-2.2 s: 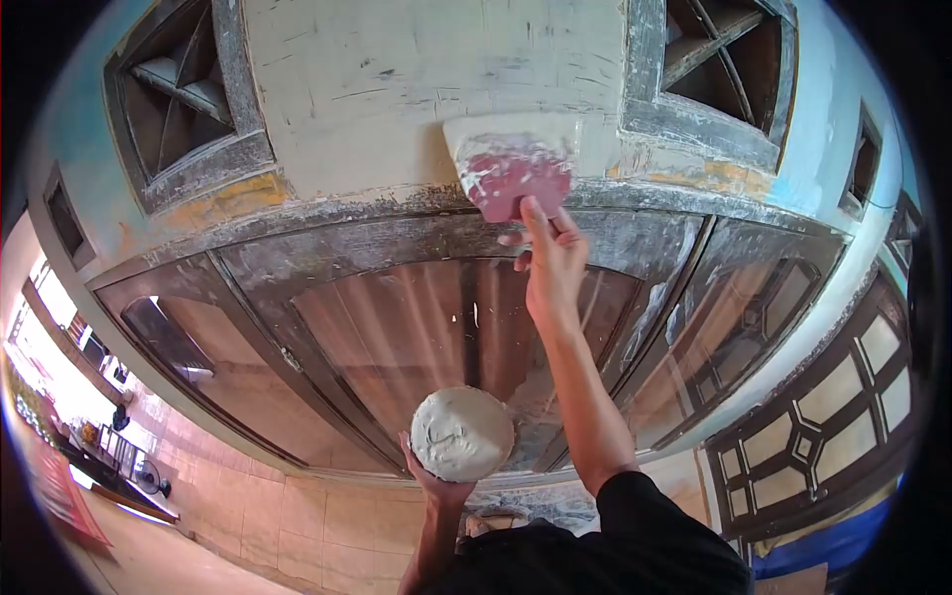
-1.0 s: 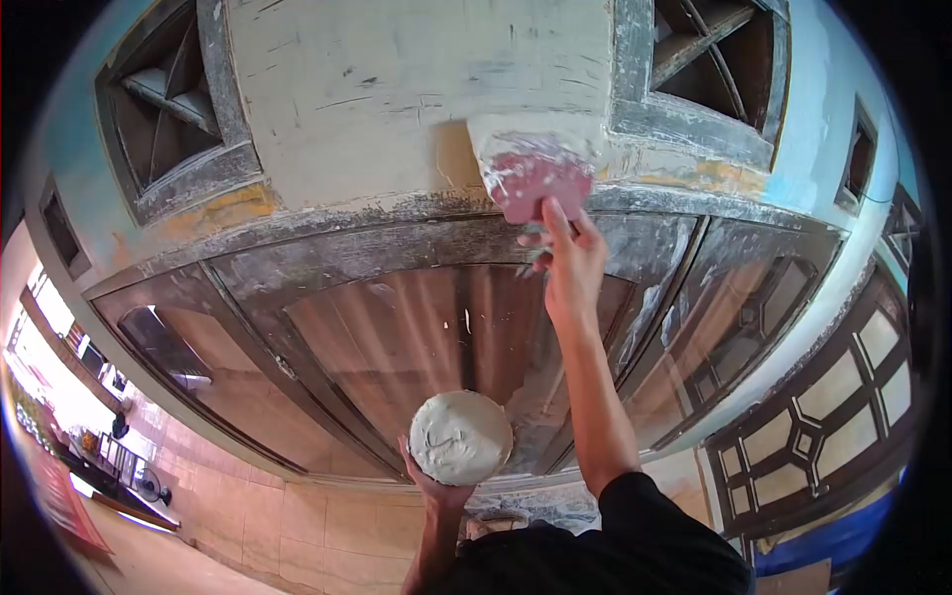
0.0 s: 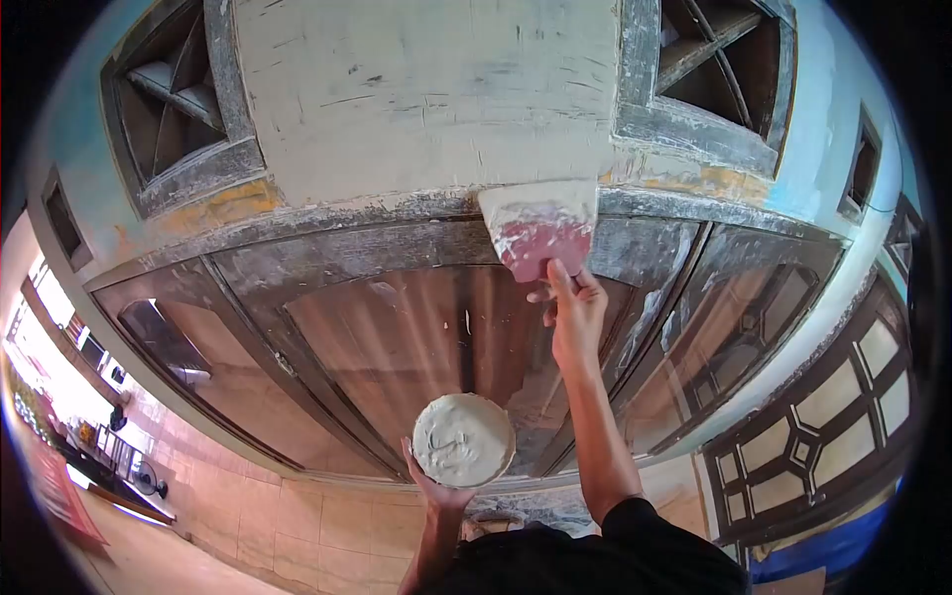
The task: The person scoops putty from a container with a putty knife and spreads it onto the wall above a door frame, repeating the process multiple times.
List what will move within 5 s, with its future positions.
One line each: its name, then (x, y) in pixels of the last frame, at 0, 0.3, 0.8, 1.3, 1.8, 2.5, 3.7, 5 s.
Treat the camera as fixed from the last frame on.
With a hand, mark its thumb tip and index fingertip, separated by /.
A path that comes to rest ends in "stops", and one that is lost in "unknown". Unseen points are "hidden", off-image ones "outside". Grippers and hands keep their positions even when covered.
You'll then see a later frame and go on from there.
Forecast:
red plastic putty knife: (540, 228) (536, 227) (542, 232) (512, 237) (511, 206) (507, 234) (503, 176) (455, 287)
left hand: (404, 441)/(442, 415) (410, 467)/(445, 424) (406, 443)/(444, 417) stops
right hand: (552, 260)/(546, 257) (551, 254)/(544, 253) (553, 265)/(547, 260) (528, 266)/(521, 263) (526, 244)/(518, 236) (525, 265)/(518, 262) (522, 214)/(514, 211) (487, 314)/(475, 311)

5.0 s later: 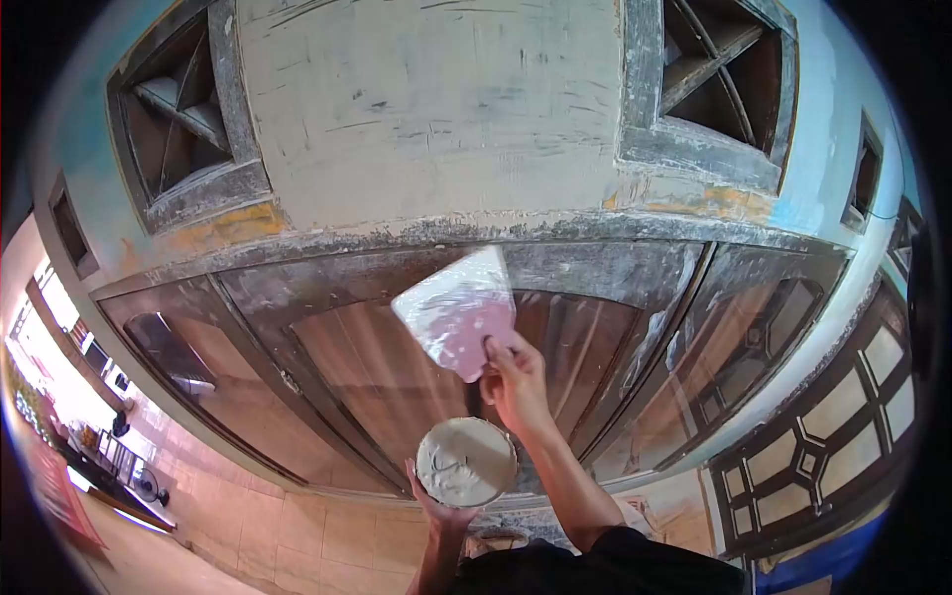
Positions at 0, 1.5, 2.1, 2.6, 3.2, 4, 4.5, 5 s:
red plastic putty knife: (460, 312) (370, 290) (396, 284) (423, 281) (466, 274) (519, 271) (546, 269) (605, 279)
round container of white putty: (466, 463) (437, 473) (442, 475) (452, 473) (465, 467) (475, 463) (480, 463) (490, 466)
left hand: (408, 465)/(446, 440) (378, 481)/(418, 451) (382, 481)/(419, 452) (392, 478)/(429, 447) (406, 469)/(445, 441) (418, 464)/(454, 438) (421, 466)/(458, 439) (431, 464)/(472, 441)
right hand: (492, 340)/(479, 336) (393, 295)/(377, 309) (417, 301)/(400, 309) (440, 304)/(424, 305) (484, 296)/(472, 305) (529, 295)/(522, 296) (554, 295)/(548, 296) (600, 302)/(596, 308)

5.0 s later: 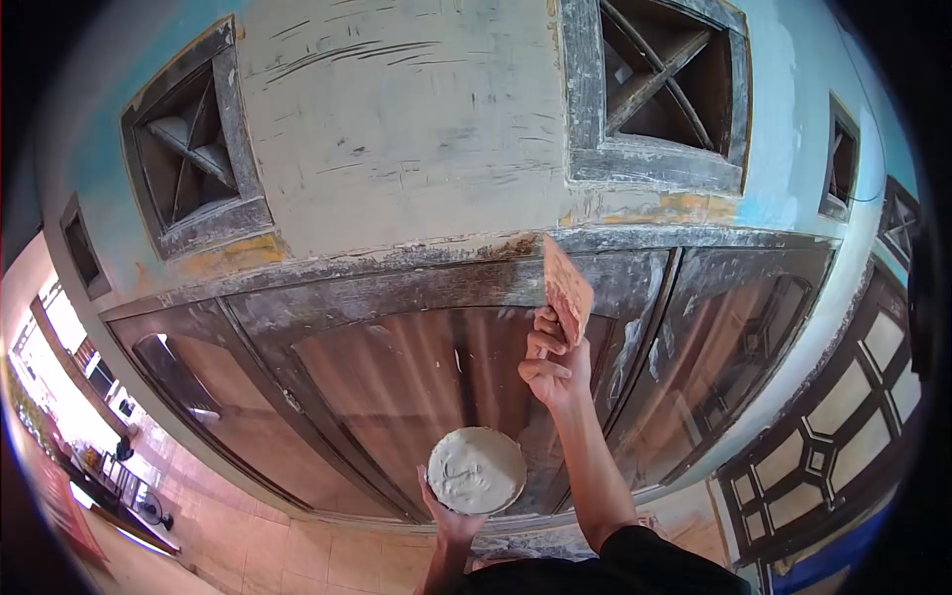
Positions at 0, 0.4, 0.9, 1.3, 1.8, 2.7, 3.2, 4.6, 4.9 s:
red plastic putty knife: (565, 289) (555, 372) (544, 423) (574, 424) (597, 414) (501, 423) (526, 414) (507, 415) (500, 425)
round container of white putty: (476, 472) (472, 455) (469, 444) (477, 445) (476, 446) (496, 465) (484, 459) (499, 459) (500, 456)
left hand: (420, 470)/(459, 449) (411, 455)/(451, 430) (404, 450)/(447, 419) (416, 443)/(461, 416) (416, 443)/(461, 420) (440, 452)/(487, 431) (433, 453)/(475, 431) (435, 456)/(483, 432) (438, 452)/(485, 429)
right hand: (564, 310)/(557, 315) (596, 386)/(581, 380) (570, 460)/(553, 445) (602, 460)/(582, 453) (615, 447)/(602, 441) (538, 413)/(552, 415) (549, 404)/(561, 409) (542, 410)/(551, 411) (532, 417)/(538, 415)

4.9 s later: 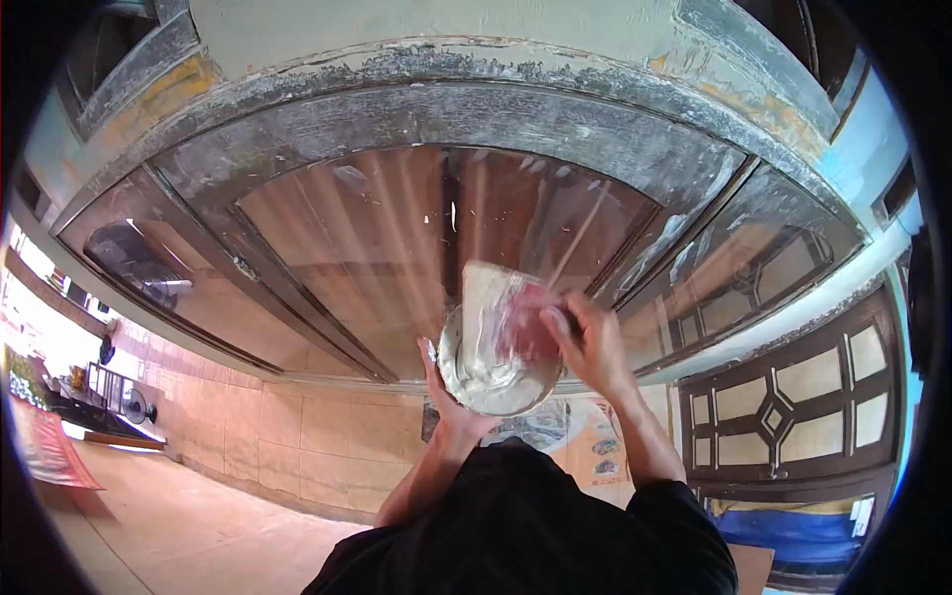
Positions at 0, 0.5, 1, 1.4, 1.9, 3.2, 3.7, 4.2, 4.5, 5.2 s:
red plastic putty knife: (507, 317) (552, 288) (547, 282) (529, 321) (510, 330) (557, 328) (541, 372) (527, 342) (525, 339) (538, 320)
round container of white putty: (500, 356) (496, 348) (509, 349) (507, 346) (497, 346) (480, 342) (467, 347) (468, 352) (477, 349) hidden
left hand: (421, 342)/(484, 317) (423, 339)/(480, 314) (437, 333)/(494, 313) (435, 331)/(489, 306) (430, 331)/(483, 307) (409, 329)/(465, 304) (383, 344)/(448, 311) (389, 341)/(454, 313) (401, 337)/(464, 313) unknown
right hand: (551, 314)/(557, 311) (576, 296)/(583, 295) (595, 281)/(600, 276) (577, 305)/(586, 304) (547, 315)/(559, 312) (581, 352)/(577, 351) (569, 374)/(579, 363) (559, 330)/(553, 333) (546, 325)/(537, 318) (565, 349)/(567, 349)

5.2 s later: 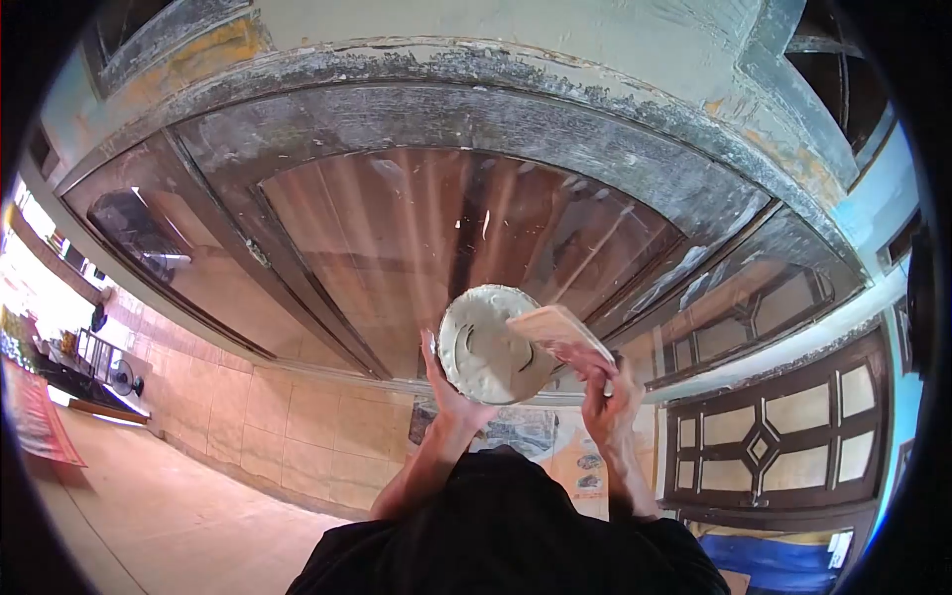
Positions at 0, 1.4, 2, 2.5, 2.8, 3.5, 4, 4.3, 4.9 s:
red plastic putty knife: (562, 336) (522, 377) (497, 351) (515, 333) (499, 357) (530, 289) hidden hidden hidden
round container of white putty: hidden (489, 353) (463, 362) (461, 349) (449, 338) (447, 335) (441, 351) (427, 355) (422, 359)
right hand: (586, 367)/(587, 367) (566, 390)/(553, 367) (540, 356)/(533, 345) (555, 348)/(559, 332) (554, 371)/(556, 372) (552, 322)/(564, 314) unknown

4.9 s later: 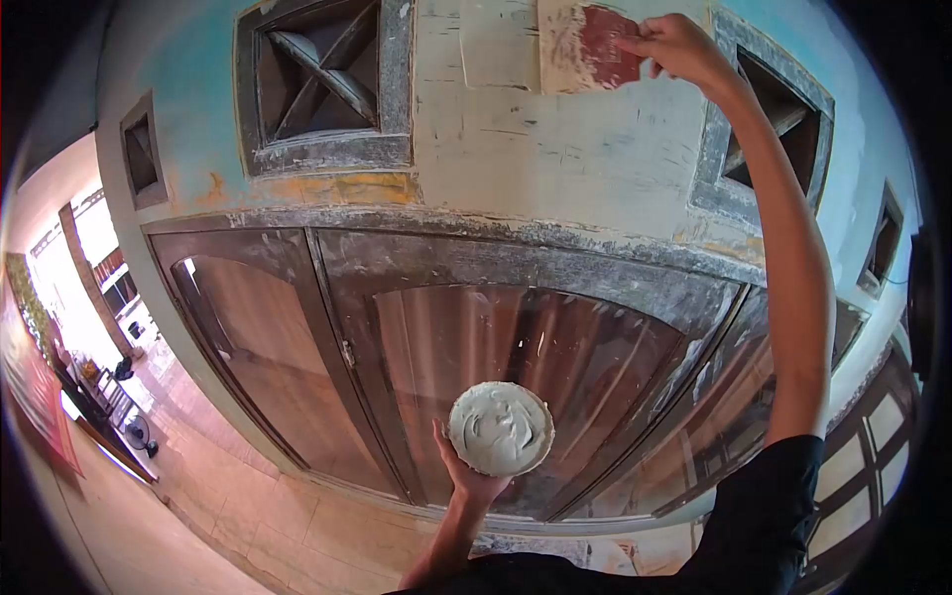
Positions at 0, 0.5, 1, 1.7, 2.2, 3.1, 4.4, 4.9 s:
red plastic putty knife: (588, 45) (575, 47) (553, 42) (647, 61) (631, 82) (532, 63) (550, 27) (491, 33)
round container of white putty: (500, 428) (505, 426) (511, 424) (522, 428) (531, 427) (525, 428) stops
right hand: (614, 45)/(634, 52) (600, 46)/(620, 53) (584, 47)/(607, 55) (679, 66)/(689, 77) (659, 87)/(680, 104) (559, 54)/(590, 67) (577, 21)/(611, 31) (514, 22)/(549, 33)

